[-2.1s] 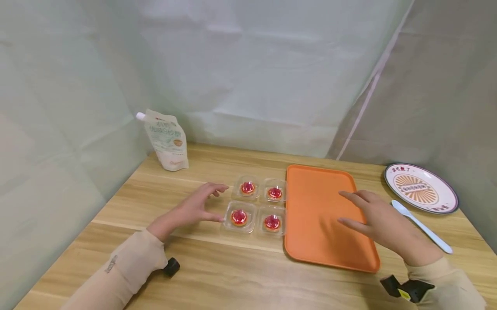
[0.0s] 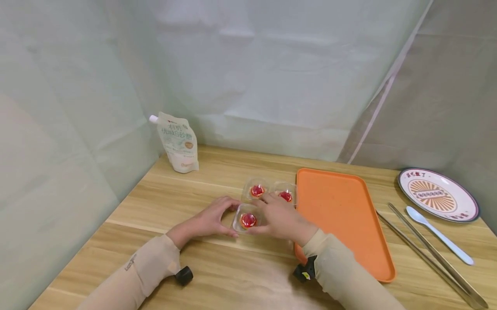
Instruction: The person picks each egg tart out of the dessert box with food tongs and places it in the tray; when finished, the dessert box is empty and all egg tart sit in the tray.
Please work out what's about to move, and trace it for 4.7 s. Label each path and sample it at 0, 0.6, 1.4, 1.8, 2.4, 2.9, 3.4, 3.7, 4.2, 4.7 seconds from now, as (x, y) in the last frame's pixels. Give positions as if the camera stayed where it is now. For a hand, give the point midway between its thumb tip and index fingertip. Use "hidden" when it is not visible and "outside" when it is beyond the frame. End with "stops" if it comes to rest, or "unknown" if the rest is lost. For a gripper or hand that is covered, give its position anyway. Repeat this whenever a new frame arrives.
clear plastic dessert box lid: (248, 219) (247, 219) (248, 217) (247, 215) (251, 212) (253, 215) (256, 219) (256, 223) (252, 237) (242, 248)
left hand: (232, 221) (233, 221) (232, 220) (232, 219) (235, 213) (244, 219) (247, 222) (247, 222) (238, 239) (227, 250)
right hand: (239, 217) (236, 221) (236, 216) (237, 212) (246, 208) (250, 211) (255, 217) (261, 220) (257, 236) (247, 250)

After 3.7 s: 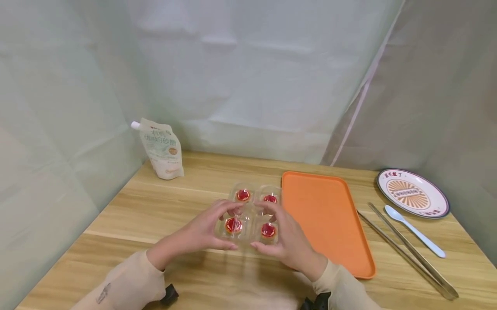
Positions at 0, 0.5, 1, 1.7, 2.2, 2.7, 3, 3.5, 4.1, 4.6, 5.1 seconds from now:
clear plastic dessert box lid: (241, 227) (237, 241) (228, 253) (223, 256) stops
left hand: (232, 227) (224, 244) (212, 255) (206, 257) (208, 254) (221, 238) (228, 232) (243, 227) (248, 226) stops
right hand: (245, 224) (242, 240) (232, 254) (226, 258) (226, 257) (240, 243) (249, 232) (256, 226) (255, 229) (251, 226) (250, 222)

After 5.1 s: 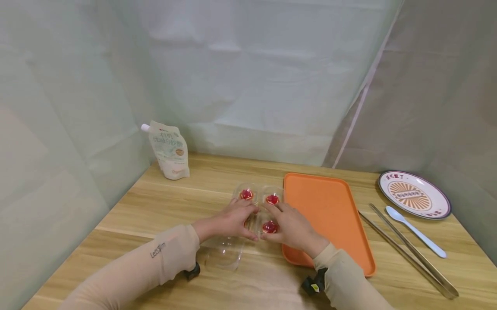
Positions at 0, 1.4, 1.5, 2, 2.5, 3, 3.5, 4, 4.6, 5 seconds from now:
clear plastic dessert box lid: (269, 225) (270, 223) (271, 225) (269, 236) (268, 248) (266, 258) stops
left hand: (250, 227) (258, 226) (260, 229) (263, 239) (256, 249) (252, 260) (251, 260) (252, 261) (246, 244) (232, 217)
right hand: (253, 220) (267, 220) (268, 222) (271, 233) (271, 248) (266, 261) (265, 263) (266, 262) (270, 254) (267, 239)

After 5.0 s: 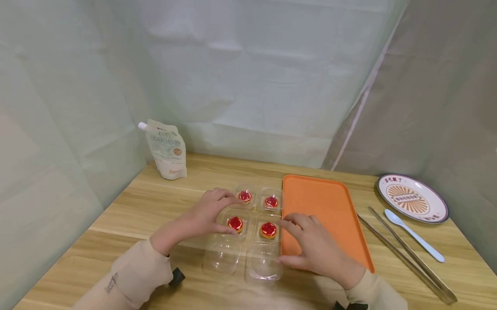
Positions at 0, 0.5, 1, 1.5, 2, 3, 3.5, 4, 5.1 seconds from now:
clear plastic dessert box lid: (245, 195) (245, 195) (245, 195) (245, 195) (242, 193) (240, 193) (241, 190) (249, 179) (253, 170)
left hand: (231, 219) (223, 196) (222, 188) (224, 190) (225, 193) (227, 196) stops
right hand: (267, 242) (262, 221) (249, 198) (239, 185) (232, 189) (229, 194) (228, 188) (236, 176) (243, 169)

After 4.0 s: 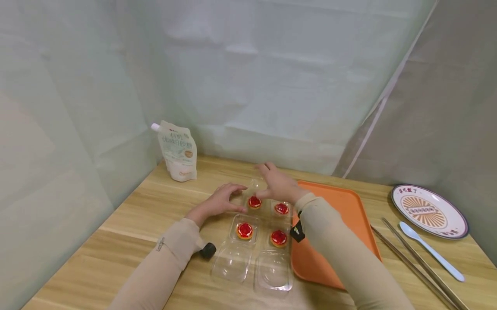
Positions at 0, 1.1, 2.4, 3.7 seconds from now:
right hand: (247, 180) (253, 173) (258, 180) (258, 175)

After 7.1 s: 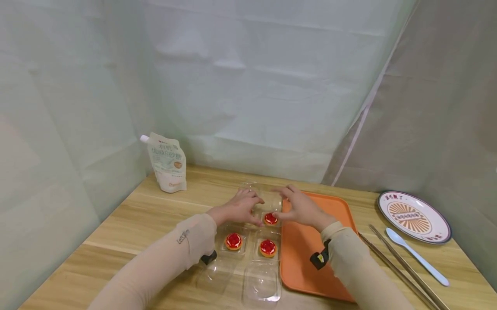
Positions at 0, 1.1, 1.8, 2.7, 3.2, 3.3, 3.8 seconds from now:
clear plastic dessert box lid: (273, 203) (289, 188) (279, 191) (275, 196) stops
right hand: (263, 202) (279, 187) (275, 188) (273, 193) (270, 194) (270, 194) (274, 191)

